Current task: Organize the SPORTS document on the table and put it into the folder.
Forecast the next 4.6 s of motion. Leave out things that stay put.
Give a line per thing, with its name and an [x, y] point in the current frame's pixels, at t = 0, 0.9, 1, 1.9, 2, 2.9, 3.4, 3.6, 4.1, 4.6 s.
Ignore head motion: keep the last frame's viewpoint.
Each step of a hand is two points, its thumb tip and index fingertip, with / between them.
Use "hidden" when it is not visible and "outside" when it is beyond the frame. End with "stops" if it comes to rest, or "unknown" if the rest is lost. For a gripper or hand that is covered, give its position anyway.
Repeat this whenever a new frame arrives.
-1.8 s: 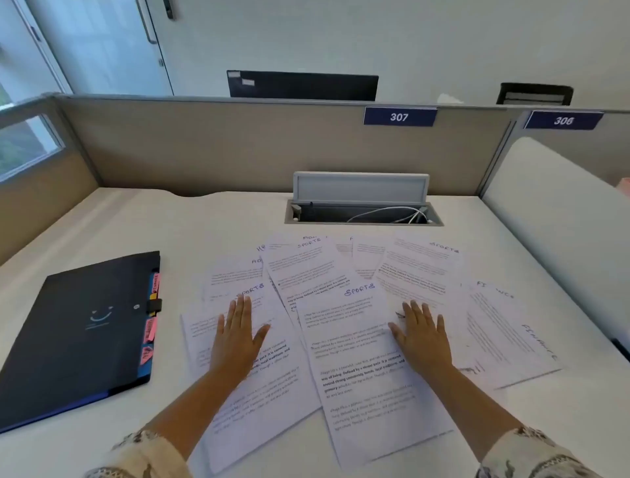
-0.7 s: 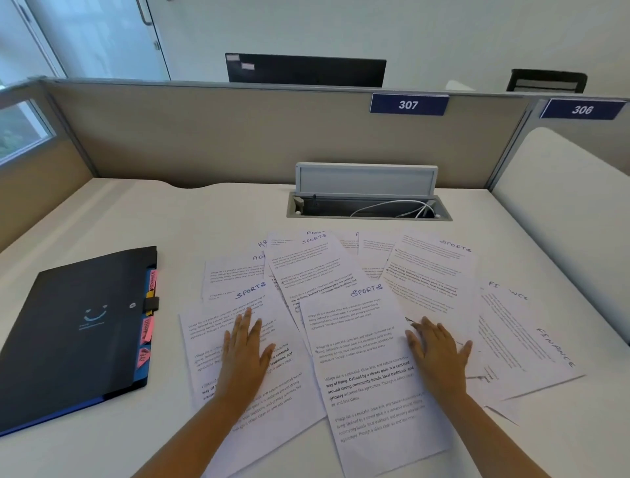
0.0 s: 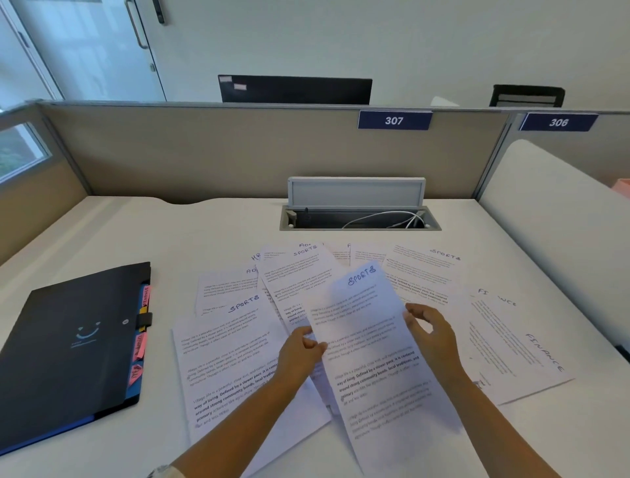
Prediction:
white SPORTS sheet: [374, 361] [355, 288] [358, 291] [353, 346] [352, 346] [378, 332] [393, 278] [380, 223] [374, 204] hidden
white SPORTS sheet: [244, 375] [244, 375] [244, 375] [239, 386] [234, 382] [325, 372] [343, 349] [354, 336] [359, 291] [351, 317]
left hand: [324, 343]/[315, 332] [279, 333]/[284, 323] [261, 338]/[262, 329] [189, 364]/[190, 373] [179, 350]/[182, 361] [269, 339]/[268, 345] [302, 330]/[304, 333] [317, 315]/[314, 309] [308, 279]/[297, 266] [302, 307]/[296, 295]
right hand: [404, 312]/[405, 308] [378, 316]/[390, 298] [387, 311]/[394, 296] [388, 346]/[385, 348] [388, 347]/[384, 348] [390, 337]/[381, 343] [385, 345]/[380, 326] [386, 322]/[384, 309] [382, 295]/[384, 271] [372, 320]/[365, 312]

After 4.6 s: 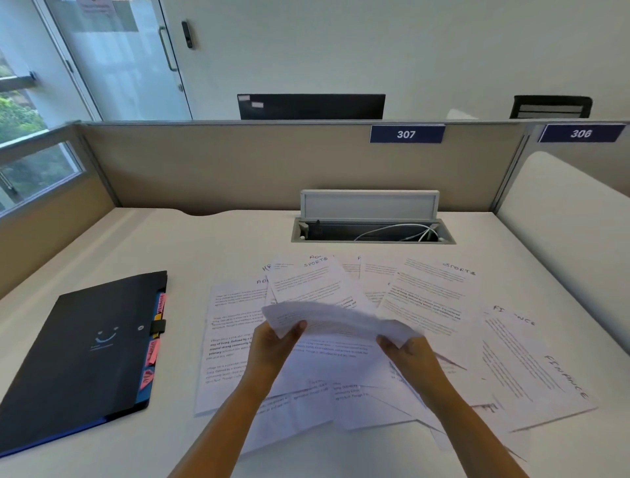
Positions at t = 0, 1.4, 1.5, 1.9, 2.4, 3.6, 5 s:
white SPORTS sheet: [340, 330] [298, 351] [301, 355] [300, 356] [300, 355] hidden hidden
white SPORTS sheet: [431, 304] [431, 304] [415, 302] [411, 298] [379, 288] [284, 334] [295, 356]
left hand: [304, 319]/[299, 306] [267, 367]/[268, 361] [267, 369]/[268, 366] [261, 370]/[268, 373] [261, 369]/[269, 375] [272, 339]/[271, 328] [266, 372]/[273, 365]
right hand: [375, 334]/[368, 326] [416, 339]/[423, 319] [414, 346]/[422, 322] [426, 344]/[425, 331] [413, 341]/[416, 330] [359, 334]/[356, 324] [451, 371]/[471, 363]

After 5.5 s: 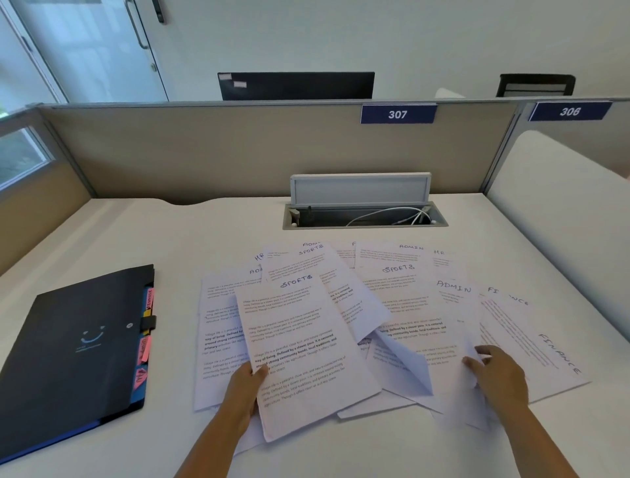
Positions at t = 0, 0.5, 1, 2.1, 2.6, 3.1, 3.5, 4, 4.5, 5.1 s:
white SPORTS sheet: [303, 350] [303, 350] [293, 385] hidden hidden hidden hidden hidden hidden hidden
white SPORTS sheet: [418, 325] [450, 264] [321, 307] [313, 341] [315, 289] [307, 340] [327, 292] [325, 302] [301, 314] [285, 352]
left hand: [265, 368]/[270, 360] [265, 366]/[271, 358] [266, 367]/[273, 360] [259, 331]/[268, 327] [257, 310]/[258, 315] [251, 329]/[258, 335] [277, 309]/[270, 327] [282, 337]/[273, 320] [244, 337]/[252, 348] [237, 363]/[240, 372]
right hand: [469, 357]/[478, 352] [522, 311]/[521, 312] [391, 349]/[390, 352] [365, 346]/[361, 336] [378, 308]/[372, 309] [363, 317]/[362, 306] [378, 302]/[371, 315] [368, 335]/[364, 327] [354, 335]/[351, 325] [388, 322]/[392, 316]

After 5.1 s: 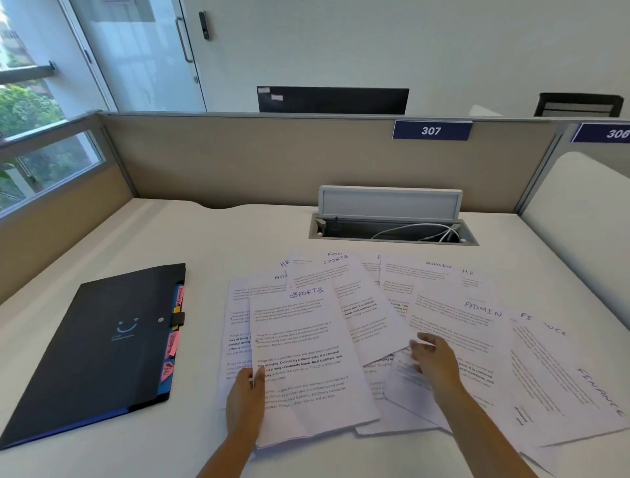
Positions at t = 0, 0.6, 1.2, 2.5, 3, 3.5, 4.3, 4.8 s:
white SPORTS sheet: [359, 307] [360, 309] [400, 281] [319, 363] [365, 351] [390, 302] [389, 307] [368, 322]
left hand: [259, 366]/[261, 375] [260, 369]/[261, 379] [260, 374]/[261, 378] [268, 375]/[271, 379] [302, 352]/[307, 358] [322, 331]/[321, 316] [348, 322]/[342, 308] [332, 350]/[333, 343]
right hand: [413, 340]/[417, 334] [400, 336]/[399, 343] [458, 324]/[456, 320] [377, 416]/[379, 416] [410, 367]/[407, 349] [428, 343]/[421, 337] [412, 331]/[426, 308] [413, 355]/[415, 331]

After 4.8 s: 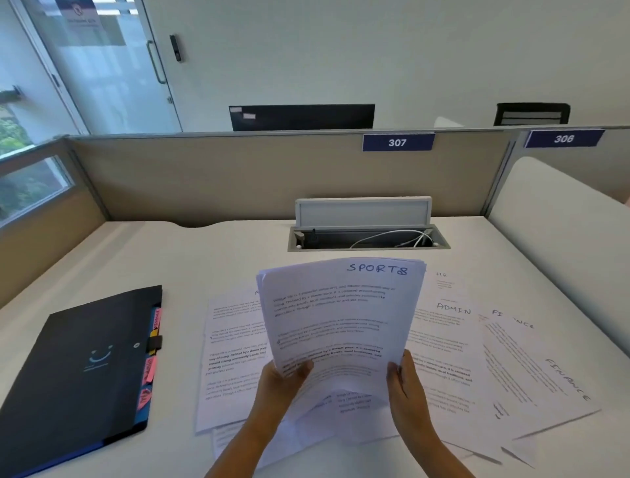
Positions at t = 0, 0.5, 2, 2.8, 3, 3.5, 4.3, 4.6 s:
white SPORTS sheet: [340, 330] [304, 334] [249, 365] stops
black expanding folder with smiley: [85, 375] [85, 375] [42, 368] [37, 379] [42, 379] [63, 378] [41, 362] [49, 366]
left hand: [311, 361]/[311, 354] [261, 355]/[262, 348] [77, 365]/[72, 335] [40, 379]/[44, 344] [48, 378]/[50, 344] [81, 378]/[82, 345] [34, 378]/[48, 341] [81, 367]/[82, 355]
right hand: [388, 359]/[388, 335] [352, 374]/[341, 355] [200, 385]/[195, 375] [130, 405]/[137, 420] [135, 409]/[146, 418] [140, 409]/[136, 414] [45, 437]/[56, 374] [57, 443]/[70, 394]

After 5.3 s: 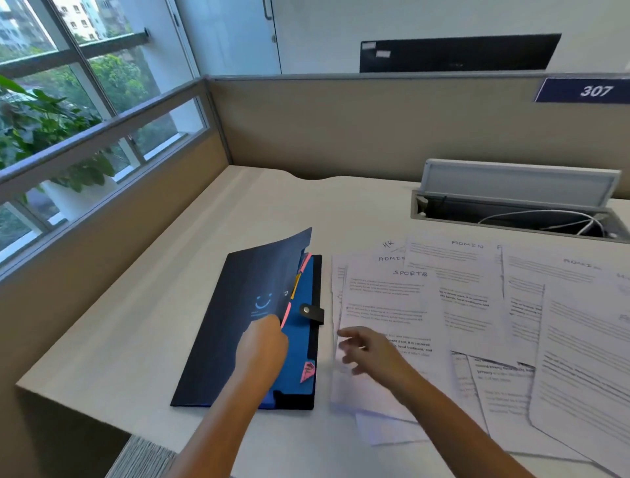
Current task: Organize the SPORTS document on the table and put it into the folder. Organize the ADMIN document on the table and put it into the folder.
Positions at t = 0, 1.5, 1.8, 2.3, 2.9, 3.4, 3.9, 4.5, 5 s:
white SPORTS sheet: [394, 330] [369, 350] [370, 350] [395, 282] [313, 309] [292, 316] [281, 316] hidden hidden
black expanding folder with smiley: [254, 320] [255, 315] [254, 315] [252, 314] [243, 313] [246, 317] [241, 310] [242, 292] [242, 292]
left hand: [273, 330]/[276, 338] [263, 321]/[272, 326] [261, 320]/[269, 326] [256, 324]/[266, 327] [262, 322]/[268, 329] [265, 323]/[270, 322] [261, 320]/[262, 316] [280, 327]/[268, 294] [404, 357]/[404, 327]
right hand: [358, 346]/[350, 330] [404, 352]/[397, 336] [405, 370]/[403, 345] [445, 304]/[447, 279] [357, 305]/[347, 284] [299, 319]/[292, 317] [293, 317]/[295, 308] [410, 356]/[410, 339] [519, 399]/[530, 383]

